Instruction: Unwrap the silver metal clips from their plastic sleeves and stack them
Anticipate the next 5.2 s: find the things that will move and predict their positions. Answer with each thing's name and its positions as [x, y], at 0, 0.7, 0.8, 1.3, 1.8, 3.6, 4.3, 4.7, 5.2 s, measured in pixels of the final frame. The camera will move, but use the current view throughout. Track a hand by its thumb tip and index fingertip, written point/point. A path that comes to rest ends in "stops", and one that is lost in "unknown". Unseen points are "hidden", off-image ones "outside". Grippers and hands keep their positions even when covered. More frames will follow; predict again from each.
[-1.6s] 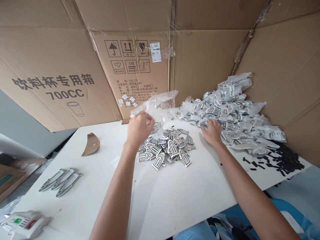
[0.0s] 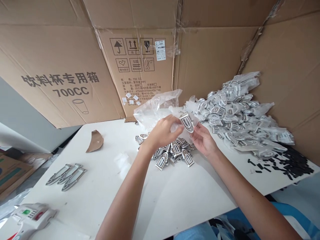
bunch of empty clear plastic sleeves: [173, 128] [168, 128] [164, 126] stops
silver arched metal clip: [187, 123] [178, 121] [173, 120] [168, 121] [167, 124] [169, 126] [166, 123] stops
silver arched metal clip: hidden hidden hidden hidden hidden [217, 121] [196, 126] [197, 123] [193, 127]
left hand: [182, 126]/[182, 128] [176, 123]/[173, 127] [171, 122]/[168, 126] [162, 124]/[162, 126] [160, 125]/[161, 128] [165, 122]/[164, 125] [162, 116]/[161, 125] [162, 117]/[161, 121] [161, 120]/[162, 123]
right hand: [192, 127]/[192, 120] [185, 130]/[184, 128] [186, 128]/[186, 127] [207, 130]/[210, 127] [208, 130]/[209, 126] [212, 122]/[217, 118] [198, 123]/[201, 123] [194, 124]/[197, 123] [194, 125]/[195, 124]

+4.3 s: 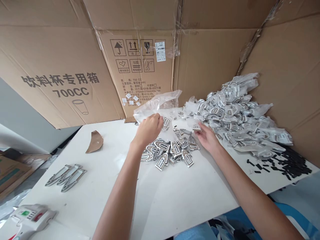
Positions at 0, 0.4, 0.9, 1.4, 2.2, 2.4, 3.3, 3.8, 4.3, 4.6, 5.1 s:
bunch of empty clear plastic sleeves: [161, 128] [163, 127] [162, 127] [161, 129] [163, 128] [163, 127] [163, 123] [174, 121] [182, 138] [180, 138] [173, 129]
silver arched metal clip: [195, 126] [196, 123] [193, 128] [191, 131] [195, 128] [194, 127] hidden hidden hidden hidden hidden
left hand: [161, 117]/[160, 126] [162, 117]/[161, 122] [160, 121]/[162, 123] [161, 118]/[160, 127] [160, 116]/[161, 122] [159, 114]/[159, 122] [160, 118]/[153, 120] [164, 112]/[159, 111] [181, 130]/[175, 127] [178, 132]/[169, 135] [169, 123]/[161, 126]
right hand: [198, 123]/[200, 124] [194, 124]/[196, 123] [193, 126]/[195, 125] [191, 127]/[192, 128] [200, 123]/[200, 129] [200, 123]/[201, 128] [204, 122]/[207, 128] [196, 124]/[201, 128] unknown

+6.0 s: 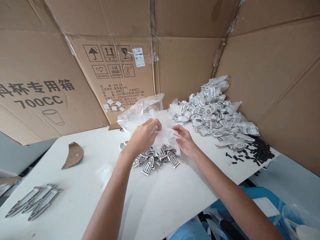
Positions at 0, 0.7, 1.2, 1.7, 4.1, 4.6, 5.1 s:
bunch of empty clear plastic sleeves: [164, 135] [158, 128] [163, 124] [159, 121] [141, 122] [142, 134] [196, 175]
silver arched metal clip: [175, 132] [171, 139] [169, 135] [163, 133] hidden hidden hidden
left hand: [154, 133]/[160, 132] [149, 134]/[157, 136] [168, 136]/[164, 141] [160, 131]/[158, 135] [136, 123]/[132, 130] [140, 139]/[135, 148] [183, 169]/[180, 173]
right hand: [171, 137]/[173, 131] [175, 136]/[174, 131] [172, 135]/[175, 131] [163, 142]/[166, 131] unknown

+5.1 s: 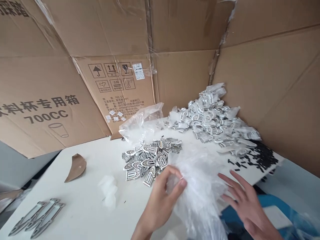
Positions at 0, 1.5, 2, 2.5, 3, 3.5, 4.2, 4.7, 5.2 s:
silver arched metal clip: hidden hidden hidden [203, 131] [155, 151] [167, 146] [180, 141] [175, 146] hidden
silver arched metal clip: hidden hidden hidden hidden hidden hidden hidden [199, 142] [184, 139]
right hand: [245, 210]/[232, 175] [274, 179]/[274, 182] [222, 135]/[219, 130] [212, 127]/[214, 133] [196, 138]/[192, 145] [195, 139]/[193, 140] [194, 141]/[195, 139] [199, 138]/[197, 132] [190, 132]/[187, 132]

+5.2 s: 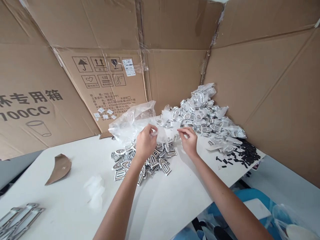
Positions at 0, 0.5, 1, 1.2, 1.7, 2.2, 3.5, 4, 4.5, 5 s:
silver arched metal clip: [174, 137] [176, 145] [175, 142] [172, 138] hidden hidden hidden hidden hidden hidden
silver arched metal clip: hidden hidden hidden hidden hidden [190, 135] [173, 138] [173, 138] [173, 138] [170, 139]
small bunch of clear plastic sleeves: [160, 133] [167, 136] [169, 135] [168, 134] [169, 135] [162, 133] [163, 138] stops
left hand: [154, 134]/[156, 132] [154, 140]/[162, 137] [178, 151]/[171, 147] [173, 141]/[170, 145] [164, 134]/[164, 137] [153, 132]/[153, 130] [168, 142]/[166, 140] [169, 141]/[167, 141] [165, 138]/[166, 142] [161, 139]/[162, 143]
right hand: [181, 130]/[178, 130] [184, 131]/[185, 129] [184, 132]/[185, 130] [180, 134]/[182, 132] [179, 135]/[178, 137] [192, 138]/[190, 132] [175, 137]/[176, 136] [174, 136]/[174, 140] [175, 136]/[170, 137] [170, 141]/[169, 138]

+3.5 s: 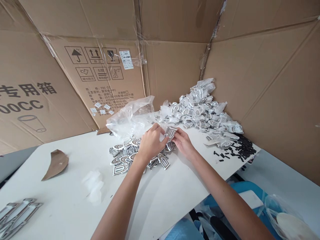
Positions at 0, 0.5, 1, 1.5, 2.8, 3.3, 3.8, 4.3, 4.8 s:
silver arched metal clip: [171, 133] [171, 133] [171, 133] [168, 134] [167, 134] [160, 143] hidden hidden hidden
small bunch of clear plastic sleeves: [161, 133] [162, 134] [163, 134] [160, 133] [160, 132] [157, 135] [147, 124] [149, 124] [159, 129]
left hand: [166, 137]/[164, 135] [167, 136]/[165, 136] [163, 133]/[164, 137] [159, 134]/[160, 137] [165, 133]/[160, 134] [158, 127]/[155, 133] [140, 119]/[140, 120] [139, 119]/[137, 118] [151, 130]/[157, 131]
right hand: [173, 131]/[174, 131] [172, 131]/[172, 135] [173, 131]/[168, 132] [168, 136]/[167, 133] [168, 137]/[171, 139] [180, 132]/[180, 133] [186, 131]/[183, 125] [186, 133]/[187, 130] [179, 124]/[176, 125]

